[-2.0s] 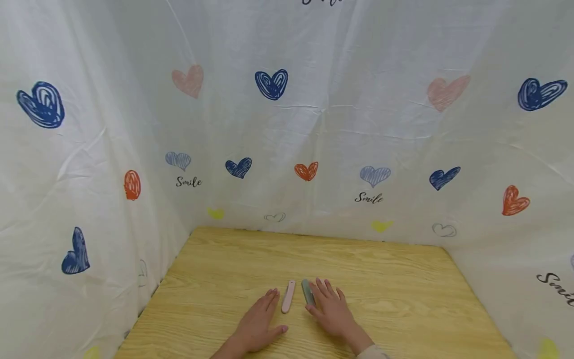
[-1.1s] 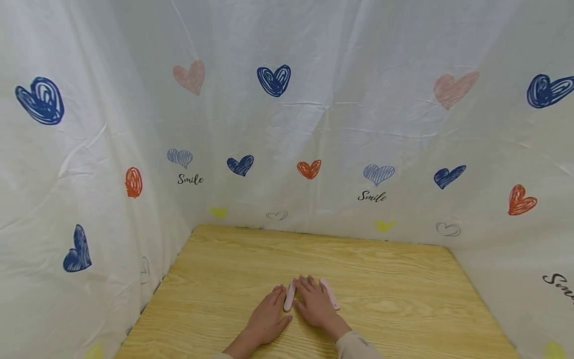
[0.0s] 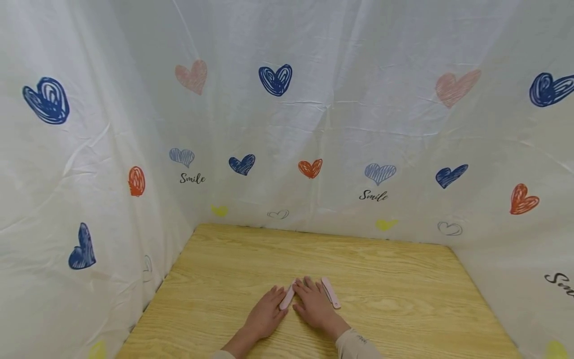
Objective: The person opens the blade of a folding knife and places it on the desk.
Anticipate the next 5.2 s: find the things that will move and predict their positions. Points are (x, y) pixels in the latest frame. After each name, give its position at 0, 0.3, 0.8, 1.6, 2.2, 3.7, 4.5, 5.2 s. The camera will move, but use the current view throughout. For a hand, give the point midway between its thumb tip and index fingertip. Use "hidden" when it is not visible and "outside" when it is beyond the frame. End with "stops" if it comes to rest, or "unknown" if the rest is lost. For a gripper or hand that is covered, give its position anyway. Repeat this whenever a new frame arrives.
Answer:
pink folding knife: (288, 297) (285, 300) (283, 304) (286, 318) (293, 324) (295, 318) (297, 318) (303, 326)
left hand: (283, 304) (279, 306) (274, 310) (279, 323) (283, 328) (286, 322) (287, 319) (293, 326)
right hand: (290, 299) (290, 300) (291, 308) (294, 324) (297, 331) (296, 324) (300, 319) (297, 323)

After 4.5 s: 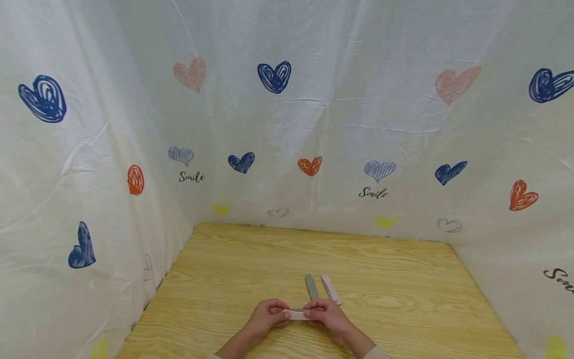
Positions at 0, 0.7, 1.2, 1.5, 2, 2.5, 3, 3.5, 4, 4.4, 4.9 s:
pink folding knife: (298, 315) (303, 324) (307, 327) (309, 331) (308, 330) (295, 314) (291, 302) (291, 304) (301, 313) stops
left hand: (287, 316) (294, 323) (293, 326) (296, 328) (293, 326) (282, 312) (275, 303) (275, 305) (284, 310) stops
right hand: (301, 316) (297, 320) (300, 313) (294, 318) (304, 308) (323, 297) (328, 303) (330, 301) (341, 316) stops

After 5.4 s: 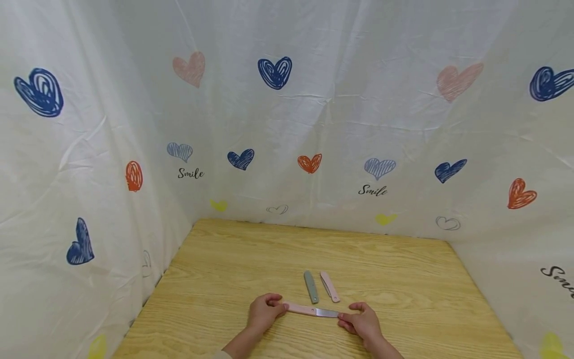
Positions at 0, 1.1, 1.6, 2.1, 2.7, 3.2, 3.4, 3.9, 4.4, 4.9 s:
left hand: (282, 307) (295, 282) (300, 286) (303, 287) (301, 288) (303, 284) (303, 281) (299, 281) (299, 287) (298, 290)
right hand: (344, 316) (315, 282) (312, 283) (308, 285) (308, 288) (308, 284) (309, 280) (309, 283) (306, 288) (302, 297)

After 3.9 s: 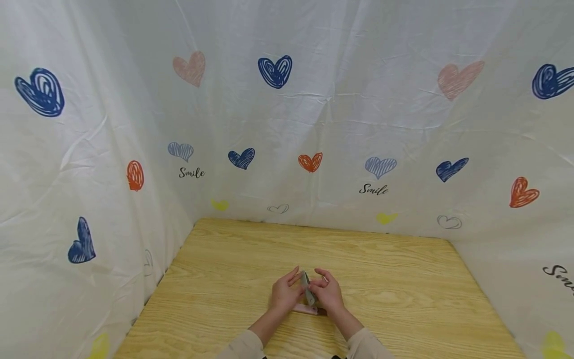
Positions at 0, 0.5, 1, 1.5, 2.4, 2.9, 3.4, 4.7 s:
green folding knife: (308, 288) (306, 295) (307, 296) (308, 300) (310, 304) (310, 302) (310, 308) (298, 289)
left hand: (300, 280) (299, 286) (298, 289) (298, 293) (298, 302) (296, 302) (295, 306) (279, 292)
right hand: (310, 282) (306, 287) (303, 296) (305, 299) (302, 297) (303, 292) (307, 285) (332, 291)

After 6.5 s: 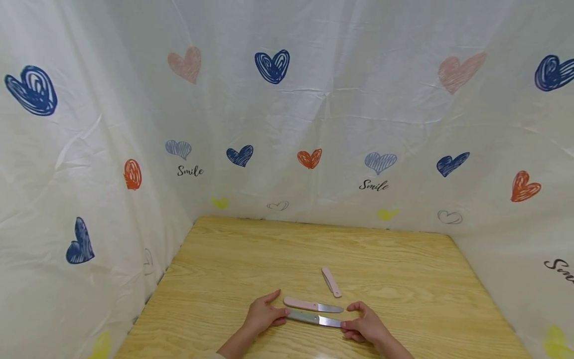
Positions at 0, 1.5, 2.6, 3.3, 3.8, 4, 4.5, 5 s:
pink folding knife: (332, 282) (332, 282) (331, 281) (319, 283) (316, 281) (317, 283) (312, 281) (311, 278)
left hand: (281, 305) (289, 286) (297, 273) (305, 273) stops
right hand: (343, 323) (343, 288) (333, 274) (321, 278) (315, 283) (316, 283) (312, 280) (312, 274)

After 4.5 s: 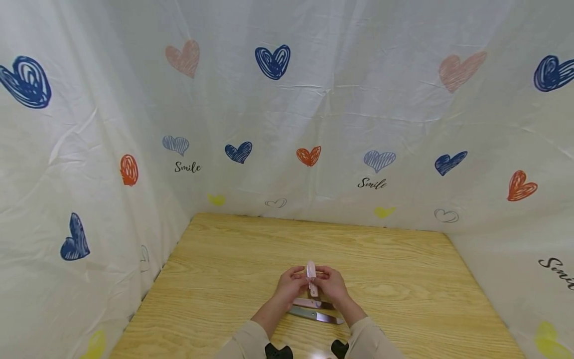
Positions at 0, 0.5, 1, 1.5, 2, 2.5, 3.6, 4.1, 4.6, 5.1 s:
pink folding knife: (312, 279) (311, 277) (308, 276) (311, 277) (309, 278) (307, 284) (309, 284) (308, 285) (308, 298) (305, 306)
left hand: (305, 276) (305, 275) (304, 274) (303, 270) (305, 271) (302, 271) (302, 279) (300, 280) (296, 288) (293, 293)
right hand: (309, 278) (310, 272) (307, 270) (307, 269) (305, 271) (299, 277) (310, 279) (313, 275) (314, 282) (316, 290)

